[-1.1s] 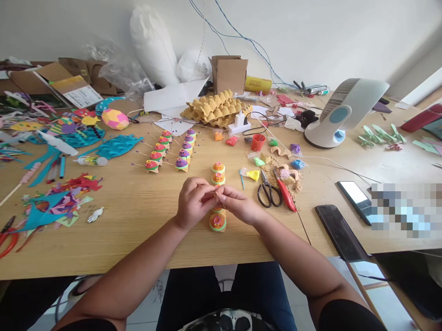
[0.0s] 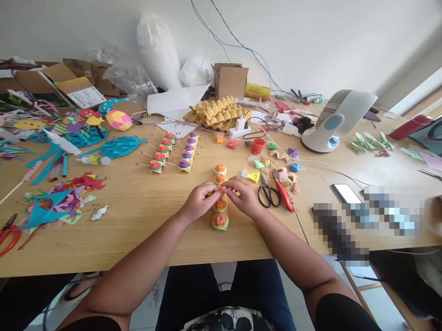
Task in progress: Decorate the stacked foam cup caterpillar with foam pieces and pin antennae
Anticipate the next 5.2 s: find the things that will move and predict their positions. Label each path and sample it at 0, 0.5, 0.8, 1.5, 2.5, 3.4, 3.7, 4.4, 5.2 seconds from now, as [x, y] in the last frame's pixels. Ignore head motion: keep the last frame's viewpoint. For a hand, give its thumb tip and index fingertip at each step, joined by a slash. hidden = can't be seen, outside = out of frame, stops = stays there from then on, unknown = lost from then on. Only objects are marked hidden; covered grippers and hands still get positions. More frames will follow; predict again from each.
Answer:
red utility knife: [285, 196] [282, 192] [288, 185] [244, 192] [254, 189] [246, 198] [246, 197] [255, 195] [248, 199]
thin wooden stick: [222, 188] [216, 185] [215, 184] [225, 192] [222, 196] [225, 196] [226, 196] [234, 204] [229, 194]
left hand: [222, 192]/[222, 198] [214, 184]/[217, 189] [213, 183]/[216, 188] [222, 193]/[223, 200] [221, 195]/[215, 204] [224, 199]/[218, 205] [224, 200]/[218, 206] [226, 214]/[222, 219] [226, 200]/[221, 212]
right hand: [224, 189]/[220, 187] [279, 194]/[282, 185] [290, 190]/[288, 179] [238, 197]/[241, 193] [248, 189]/[255, 196] [238, 200]/[245, 201] [239, 201]/[239, 196] [240, 201]/[243, 204] [240, 201]/[236, 198]

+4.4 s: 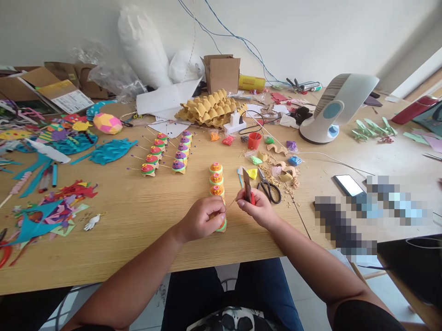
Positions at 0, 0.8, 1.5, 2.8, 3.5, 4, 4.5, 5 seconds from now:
red utility knife: [250, 194] [244, 199] [240, 197] [240, 197] [247, 192] [241, 199] [240, 199] [242, 195]
thin wooden stick: [231, 204] [224, 194] [222, 196] [221, 196] [221, 195] [224, 199] [224, 199] [222, 195]
left hand: [222, 215]/[218, 221] [222, 200]/[217, 213] [219, 196]/[220, 206] [218, 195]/[217, 205] [218, 193]/[220, 206] [221, 199]/[222, 210] [220, 199]/[219, 210] [219, 198]/[211, 212]
right hand: [236, 201]/[240, 204] [237, 200]/[233, 197] [229, 202]/[236, 198] [230, 198]/[242, 199] [236, 192]/[245, 195] [230, 201]/[240, 200] [229, 200]/[241, 199] [236, 193]/[247, 194]

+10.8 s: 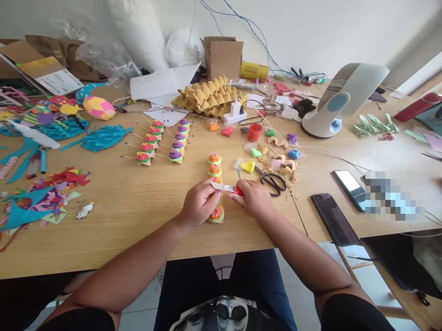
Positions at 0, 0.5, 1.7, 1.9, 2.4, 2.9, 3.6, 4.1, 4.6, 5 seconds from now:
red utility knife: [239, 190] [252, 179] [239, 189] [239, 189] [248, 182] [261, 174] [272, 179] stops
thin wooden stick: [222, 188] [218, 188] [221, 188] [221, 188] [219, 187] [220, 188] [222, 190] [219, 185] [221, 174] [228, 168]
left hand: [220, 191]/[223, 197] [217, 189]/[212, 201] [218, 187]/[212, 198] [218, 187]/[212, 198] [216, 186]/[211, 198] [216, 185]/[213, 197] [220, 194]/[213, 205] [216, 185]/[213, 195] [206, 175]/[214, 173] [214, 178]/[210, 174]
right hand: [228, 192]/[239, 192] [242, 178]/[252, 184] [228, 190]/[240, 191] [229, 189]/[241, 190] [241, 181]/[252, 186] [260, 177]/[262, 168] [224, 188]/[225, 188] [217, 188]/[214, 190] [227, 173]/[225, 182] [234, 167]/[235, 179]

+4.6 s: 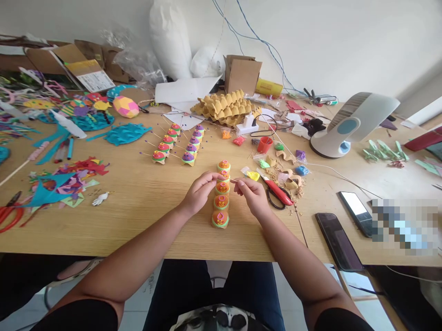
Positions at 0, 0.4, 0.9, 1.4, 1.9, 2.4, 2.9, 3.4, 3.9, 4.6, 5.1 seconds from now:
thin wooden stick: [231, 181] [238, 176] [229, 186] [237, 180] [229, 186] [230, 186] [234, 188] [247, 174] [228, 186] [228, 181] [228, 183]
small yellow clay piece: hidden [218, 181] [217, 181] [216, 177] [226, 186] hidden hidden hidden hidden hidden hidden
left hand: [217, 180]/[224, 179] [224, 184]/[220, 180] [224, 185]/[224, 181] [220, 180]/[219, 173] [227, 187]/[224, 185] [229, 190]/[231, 188] [228, 192]/[229, 193] [217, 180]/[219, 181] [226, 188]/[228, 182] [221, 184]/[224, 182] [219, 179]/[219, 181]
right hand: [238, 181]/[233, 189] [245, 176]/[243, 188] [231, 185]/[232, 190] [237, 181]/[233, 179] [227, 191]/[224, 185] [229, 192]/[226, 188] [228, 196]/[227, 195] [243, 178]/[242, 182] [228, 188]/[229, 195] [232, 185]/[226, 186] [232, 184]/[228, 185]

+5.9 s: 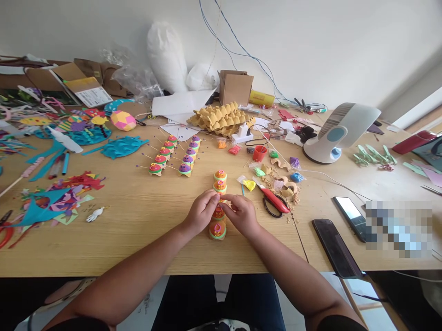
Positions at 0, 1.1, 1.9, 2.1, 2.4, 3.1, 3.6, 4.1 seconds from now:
thin wooden stick: [221, 200] [225, 199] [228, 197] stops
small yellow clay piece: hidden hidden hidden hidden [210, 191] [207, 191] [206, 186] [203, 185]
left hand: [219, 194]/[218, 205] [217, 194]/[217, 199] [214, 189]/[212, 191] [214, 188]/[216, 185] [212, 187]/[212, 184] [209, 182]/[209, 185] [204, 189]/[207, 181] [204, 184]/[205, 175]
right hand: [220, 204]/[219, 198] [226, 201]/[227, 200] [228, 195]/[230, 198] stops

